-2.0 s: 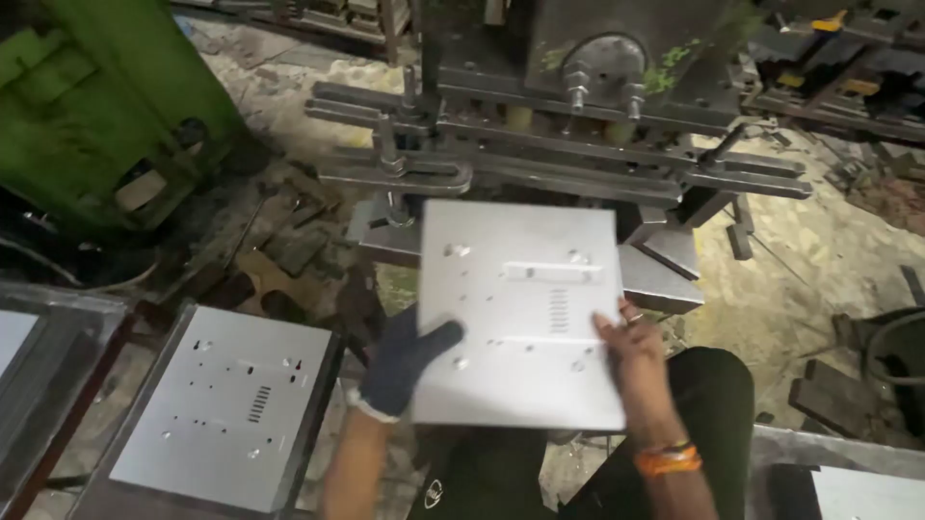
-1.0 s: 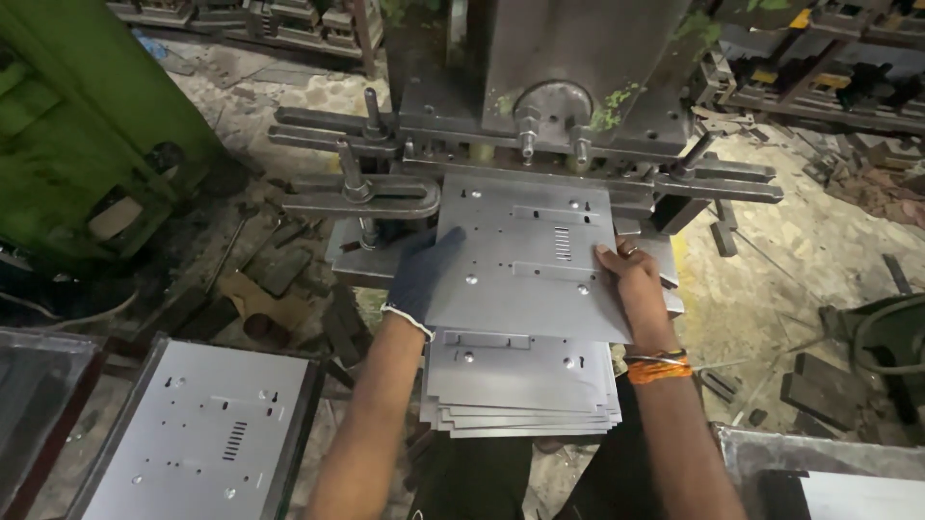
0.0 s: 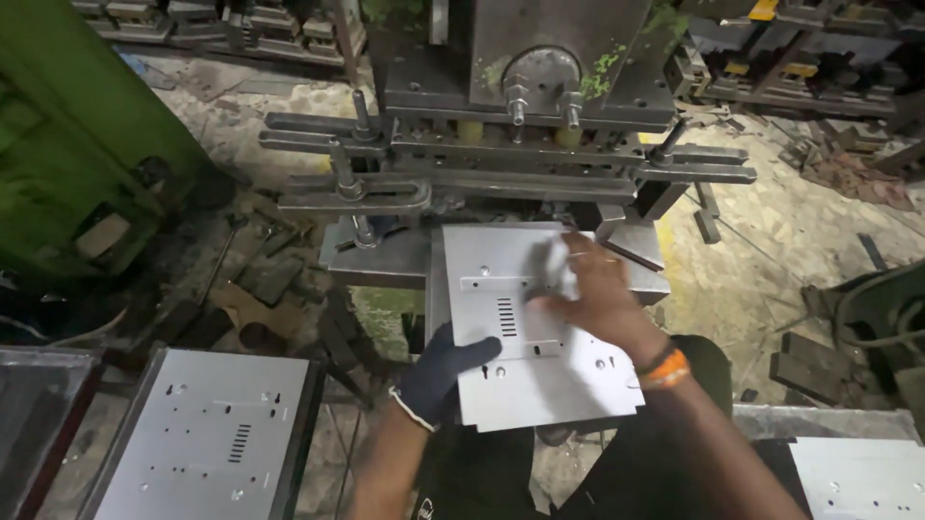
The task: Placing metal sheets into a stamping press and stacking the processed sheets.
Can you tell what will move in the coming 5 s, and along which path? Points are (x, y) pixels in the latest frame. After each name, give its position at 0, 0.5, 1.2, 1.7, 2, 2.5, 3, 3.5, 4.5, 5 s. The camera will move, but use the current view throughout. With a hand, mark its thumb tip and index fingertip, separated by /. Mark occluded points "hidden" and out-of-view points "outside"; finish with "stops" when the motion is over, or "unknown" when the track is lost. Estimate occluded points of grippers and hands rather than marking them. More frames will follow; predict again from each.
perforated silver metal sheet: (535, 322) (520, 239) (515, 235) (511, 306) stops
left hand: (496, 346)/(507, 320) (454, 227)/(467, 223) (409, 210)/(428, 205) (330, 289)/(341, 286) (186, 373)/(193, 382) (169, 447)/(94, 464) (160, 443)/(111, 468) (149, 460)/(114, 485) (155, 460)/(114, 489) (221, 452)/(147, 466)
right hand: (534, 309)/(557, 240) (584, 239)/(579, 241) (578, 234)/(579, 225) (562, 279)/(575, 250) (325, 415)/(322, 393) (311, 467)/(313, 468) (295, 470)/(304, 455) (295, 471)/(297, 472) (300, 469)/(305, 464) (311, 461)/(311, 459)

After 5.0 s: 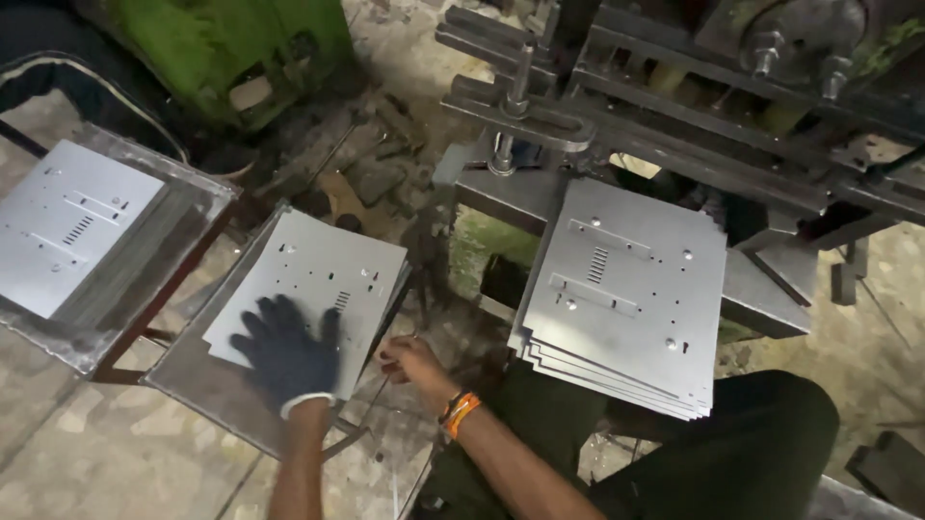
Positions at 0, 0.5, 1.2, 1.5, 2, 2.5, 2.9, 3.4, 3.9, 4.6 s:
perforated silver metal sheet: (312, 299) (326, 295) (322, 286) (342, 288) (475, 290) (697, 241) (689, 205) (686, 209) (684, 224) (685, 300)
left hand: (328, 303)/(267, 290) (271, 319)/(213, 324) (218, 282)/(199, 336) (279, 314)/(271, 349) (403, 343)/(414, 300) (629, 248)/(634, 241) (627, 189)/(627, 188) (620, 183)/(621, 190) (617, 187)/(633, 192) (661, 292)/(674, 267)
right hand: (390, 344)/(387, 343) (386, 353)/(380, 356) (380, 360)/(382, 368) (400, 338)/(398, 339) (572, 322)/(567, 308) (795, 292)/(798, 267) (782, 246)/(781, 232) (781, 244)/(775, 229) (744, 248)/(777, 255) (717, 294)/(758, 275)

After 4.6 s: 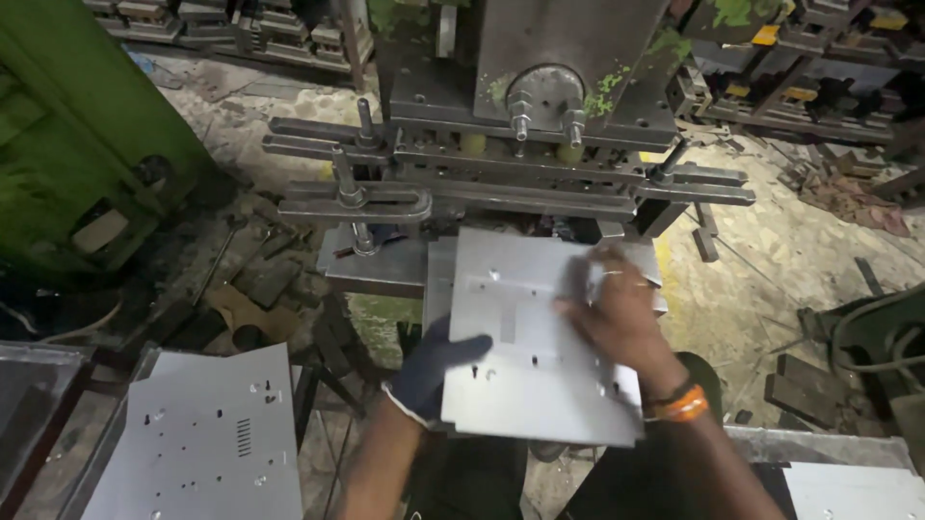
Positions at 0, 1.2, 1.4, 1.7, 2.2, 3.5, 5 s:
perforated silver metal sheet: (538, 332) (507, 257) (501, 298) (476, 348) stops
perforated silver metal sheet: (211, 441) (211, 441) (211, 441) (211, 441) (205, 449) (349, 381) (516, 252)
left hand: (490, 344)/(502, 314) (395, 273)/(408, 262) (351, 286)/(368, 279) (281, 328)/(281, 328) (115, 508)/outside (254, 450)/(270, 423) (438, 245)/(444, 248)
right hand: (555, 320)/(580, 293) (582, 257)/(590, 247) (574, 288)/(573, 268) (491, 308)/(490, 287) (288, 486)/(275, 481) (431, 427)/(441, 390) (580, 250)/(576, 246)

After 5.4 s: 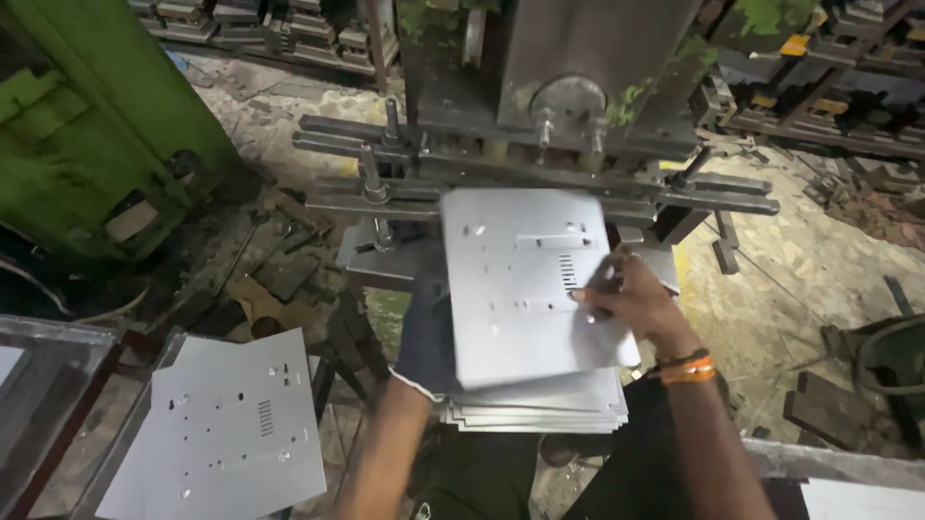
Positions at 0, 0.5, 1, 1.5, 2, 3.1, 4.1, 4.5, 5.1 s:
perforated silver metal sheet: (532, 285) (544, 364) (551, 250) (535, 250) (531, 263) (541, 379) stops
perforated silver metal sheet: (236, 423) (236, 423) (236, 423) (236, 423) (236, 423) (236, 423) (220, 444) (266, 403) (540, 266)
left hand: (436, 269)/(475, 272) (499, 362)/(513, 334) (488, 225)/(498, 222) (466, 227)/(479, 220) (417, 273)/(431, 265) (144, 394)/(132, 400) (122, 489)/outside (188, 474)/(199, 459) (478, 289)/(485, 282)
right hand: (577, 295)/(596, 274) (521, 339)/(540, 255) (620, 270)/(609, 269) (602, 266)/(600, 252) (601, 270)/(598, 256) (337, 418)/(334, 399) (314, 471)/(319, 476) (349, 454)/(352, 436) (616, 301)/(608, 280)

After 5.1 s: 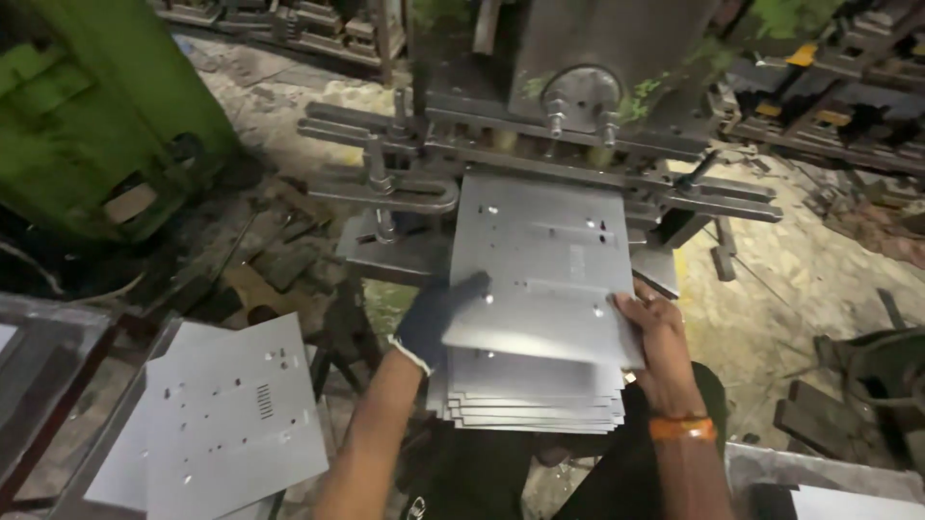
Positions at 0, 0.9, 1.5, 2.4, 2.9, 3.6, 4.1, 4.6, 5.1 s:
perforated silver metal sheet: (542, 264) (534, 258) (546, 292) (556, 297) (539, 249) (538, 252) (530, 304) stops
left hand: (482, 285)/(488, 279) (468, 240)/(475, 247) (448, 267)/(499, 265) (498, 266)/(517, 257) (481, 227)/(488, 227) (432, 251)/(444, 245) (377, 268)/(385, 261) (216, 393)/(196, 393) (179, 437)/(137, 452)
right hand: (618, 300)/(610, 280) (609, 272)/(599, 262) (598, 311)/(619, 290) (623, 298)/(629, 283) (605, 258)/(600, 247) (605, 263)/(601, 251) (603, 292)/(630, 257) (311, 426)/(314, 406) (324, 414)/(323, 423)

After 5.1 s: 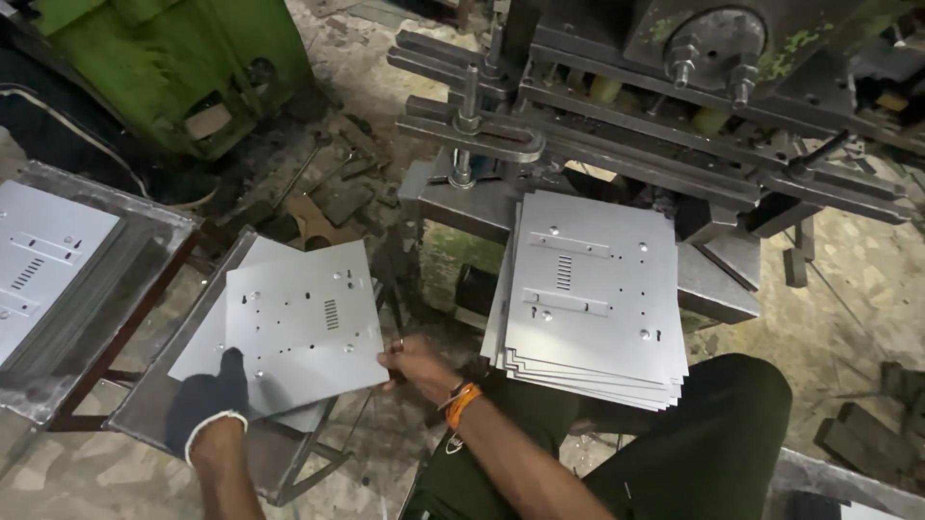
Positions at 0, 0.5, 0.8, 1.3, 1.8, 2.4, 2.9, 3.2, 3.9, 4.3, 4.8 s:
perforated silver metal sheet: (303, 326) (305, 324) (309, 320) (308, 325) (304, 324) (310, 319) (300, 317) (306, 304) (663, 235) (650, 209) (649, 211)
left hand: (249, 350)/(211, 357) (232, 357)/(204, 371) (266, 336)/(244, 356) (291, 319)/(280, 354) (268, 318)/(243, 340) (272, 317)/(239, 345) (220, 306)/(198, 349) (200, 307)/(206, 320) (600, 246)/(597, 221) (582, 193)/(583, 196) (579, 191)/(581, 193)
right hand: (381, 353)/(379, 361) (380, 354)/(383, 359) (382, 356)/(387, 359) (375, 365)/(383, 369) (376, 360)/(382, 365) (378, 360)/(390, 367) (382, 359)/(389, 366) (386, 362)/(391, 342) (745, 271)/(735, 262) (736, 232)/(727, 234) (727, 234)/(718, 242)

